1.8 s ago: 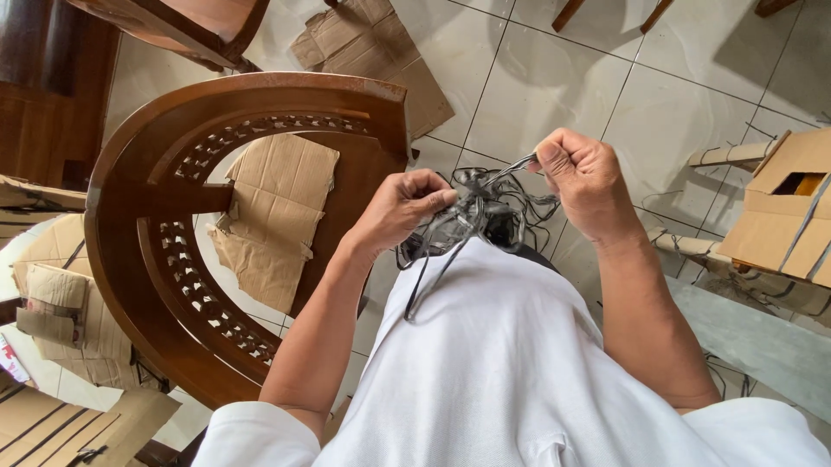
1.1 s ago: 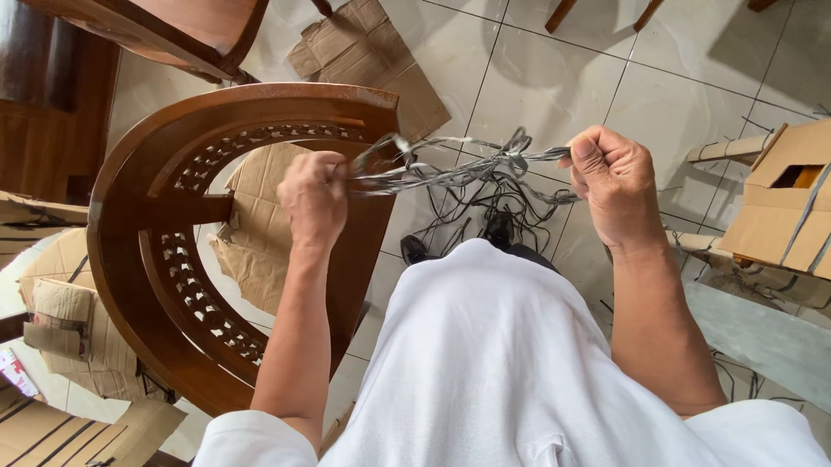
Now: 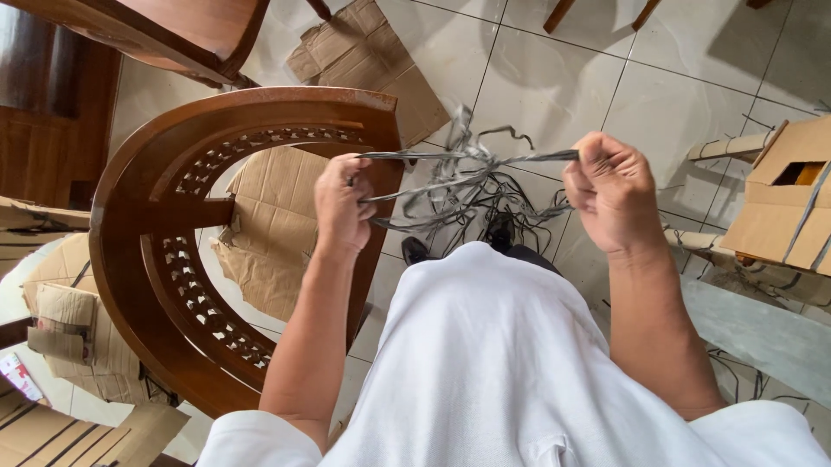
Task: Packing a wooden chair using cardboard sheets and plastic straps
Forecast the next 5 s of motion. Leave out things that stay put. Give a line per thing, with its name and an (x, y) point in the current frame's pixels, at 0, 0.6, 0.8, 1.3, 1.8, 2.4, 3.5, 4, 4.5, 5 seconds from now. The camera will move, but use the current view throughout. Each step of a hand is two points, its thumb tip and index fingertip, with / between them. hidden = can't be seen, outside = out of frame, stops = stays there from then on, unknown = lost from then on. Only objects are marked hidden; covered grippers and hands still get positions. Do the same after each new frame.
dark gray plastic strap: (470, 179) (465, 192) (479, 187) (503, 194) (482, 190) (475, 187) (445, 206) (451, 192) (449, 183) (413, 199)
left hand: (354, 159)/(360, 161) (262, 213)/(252, 214) (344, 183)/(325, 154) (423, 160)/(422, 171) (429, 184)/(421, 194) (311, 174)/(313, 183) (423, 184)/(418, 204) (333, 178)/(335, 195) (337, 179)/(341, 200) (376, 210)/(376, 222)
right hand: (589, 135)/(573, 167) (641, 119)/(636, 144) (586, 140)/(579, 166) (681, 114)/(664, 132) (571, 134)/(569, 155) (733, 105)/(723, 99) (438, 199)/(445, 193) (550, 128)/(555, 100) (535, 119)/(528, 151) (411, 208)/(413, 226)

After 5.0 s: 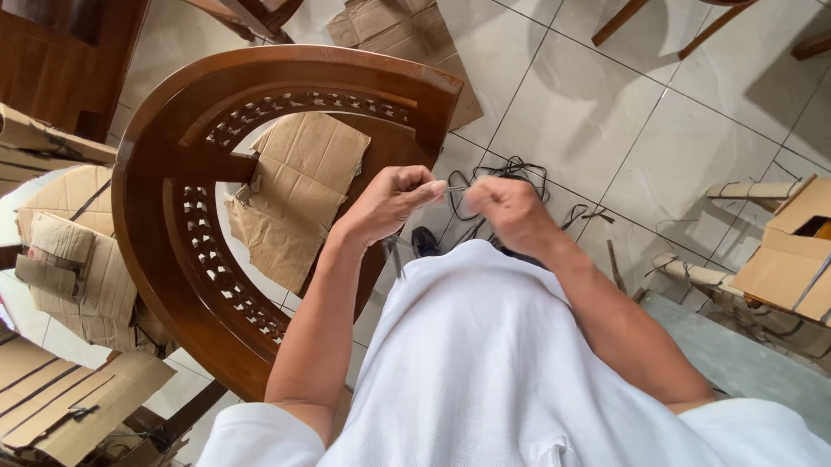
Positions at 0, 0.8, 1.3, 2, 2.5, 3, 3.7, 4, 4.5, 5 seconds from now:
dark gray plastic strap: (480, 185) (522, 116) (525, 125) (484, 166) (451, 175) (460, 180) (460, 166) (456, 167) stops
left hand: (442, 190)/(439, 203) (398, 157)/(408, 172) (400, 218)/(413, 223) (401, 171)/(386, 165) (422, 163)/(418, 165) (444, 204)/(451, 206) (469, 170)/(476, 170) (468, 169)/(473, 179) (452, 171)/(454, 169) (453, 164)/(459, 166)
right hand: (475, 195)/(471, 213) (582, 66)/(588, 85) (663, 9)/(654, 16) (454, 91)/(450, 70) (414, 79)/(408, 66) (430, 104)/(427, 101) (474, 180)/(475, 182) (464, 163)/(457, 154) (469, 170)/(469, 174) (469, 171)/(469, 175)

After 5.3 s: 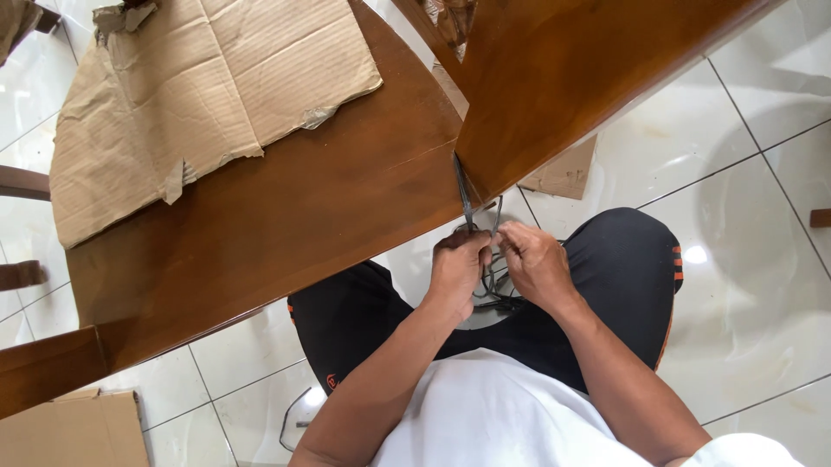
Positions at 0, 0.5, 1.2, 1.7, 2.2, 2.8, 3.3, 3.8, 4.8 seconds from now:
dark gray plastic strap: (480, 240) (482, 232) (509, 243) (510, 244) (495, 243) (496, 246) (505, 241) (508, 253) (486, 254)
left hand: (484, 232)/(495, 240) (485, 241)/(491, 254) (503, 248)/(502, 242) (489, 239)/(485, 236) (419, 255)/(425, 264) (498, 291)/(496, 294) (531, 272)/(527, 270) (499, 257)/(487, 222) (465, 230)/(467, 236)
right hand: (503, 236)/(498, 241) (485, 239)/(495, 244) (608, 215)/(642, 168) (554, 211)/(549, 230) (555, 193)/(545, 205) (531, 204)/(522, 220) (508, 232)/(511, 250) (529, 225)/(520, 222) (532, 184)/(519, 200)

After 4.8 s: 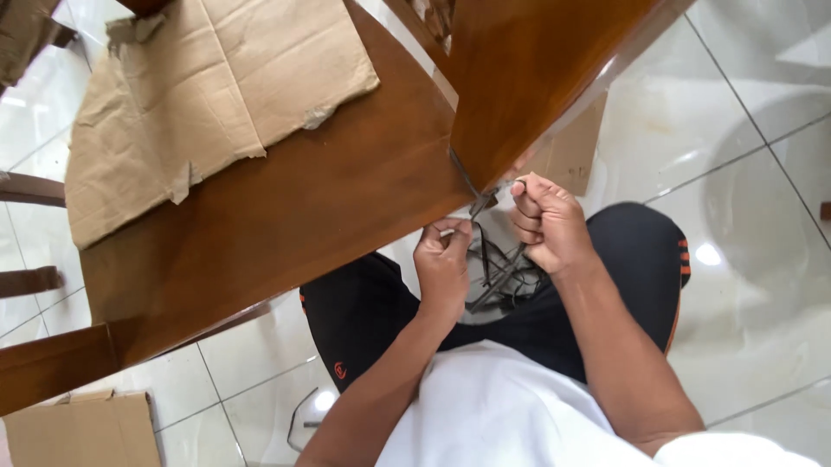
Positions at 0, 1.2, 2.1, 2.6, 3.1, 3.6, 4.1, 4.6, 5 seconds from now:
dark gray plastic strap: (487, 246) (493, 221) (487, 216) (486, 219) (484, 218) (488, 221) (485, 240) (492, 242) (502, 237)
left hand: (466, 224)/(469, 230) (486, 223)/(497, 214) (485, 227)/(474, 219) (490, 229)/(479, 220) (490, 229)/(477, 219) (486, 231)/(485, 227) (474, 243)/(482, 244) (502, 267)/(495, 263) (404, 167)/(374, 146)
right hand: (532, 177)/(519, 193) (520, 227)/(493, 206) (487, 227)/(495, 209) (490, 227)/(495, 212) (491, 216)/(495, 213) (516, 190)/(513, 196) (516, 149)/(523, 152) (537, 179)/(521, 175) (565, 149)/(569, 148)

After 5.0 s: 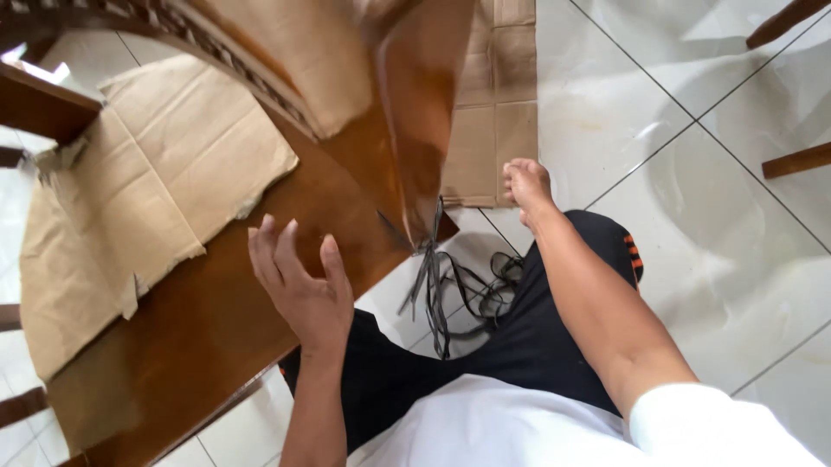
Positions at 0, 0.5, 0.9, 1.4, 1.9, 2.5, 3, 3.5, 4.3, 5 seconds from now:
flattened cardboard box with round dents: (491, 97) (461, 90) (450, 87) (444, 90) (455, 76) (681, 177) (599, 276) (472, 219) (187, 289) (196, 297)
left hand: (332, 236)/(299, 222) (338, 266)/(340, 269) (344, 265)/(336, 265) (346, 264)/(337, 247) (353, 246)/(330, 223) (479, 309)/(492, 304) (549, 308)/(547, 296) (398, 400)/(405, 388) (82, 466)/(94, 451) outside/(6, 457)
right hand: (506, 165)/(511, 161) (519, 173)/(538, 175) (495, 170)/(506, 179) (490, 181)/(491, 189) (518, 127)/(513, 128) (615, 291)/(609, 262) (555, 402)/(555, 393) unknown

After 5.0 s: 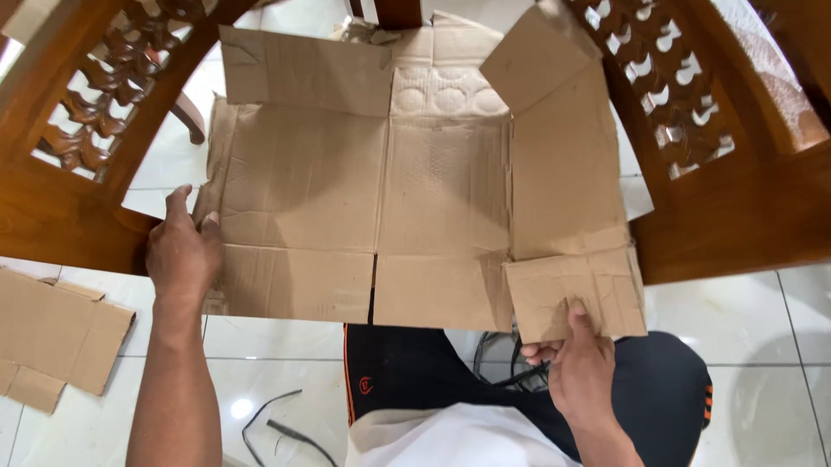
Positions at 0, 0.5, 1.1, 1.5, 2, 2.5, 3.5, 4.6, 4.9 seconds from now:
flattened cardboard box with round dents: (428, 188) (434, 200) (433, 204) (419, 201) (417, 200) (413, 204) (426, 208) (428, 205) (432, 204)
left hand: (206, 223)/(190, 189) (212, 249)/(179, 234) (264, 245)/(237, 229) (384, 220)/(357, 178) (380, 219)/(389, 190) (381, 219)/(393, 196) (323, 145)/(281, 126) (254, 97)/(248, 110) (250, 104)/(247, 114)
right hand: (577, 307)/(552, 306) (585, 317)/(564, 309) (579, 317)/(559, 309) (584, 325)/(562, 317) (631, 328)/(655, 305) (500, 219)/(525, 177) (516, 125)/(569, 101) (537, 102)/(572, 118) (550, 101)/(583, 105)

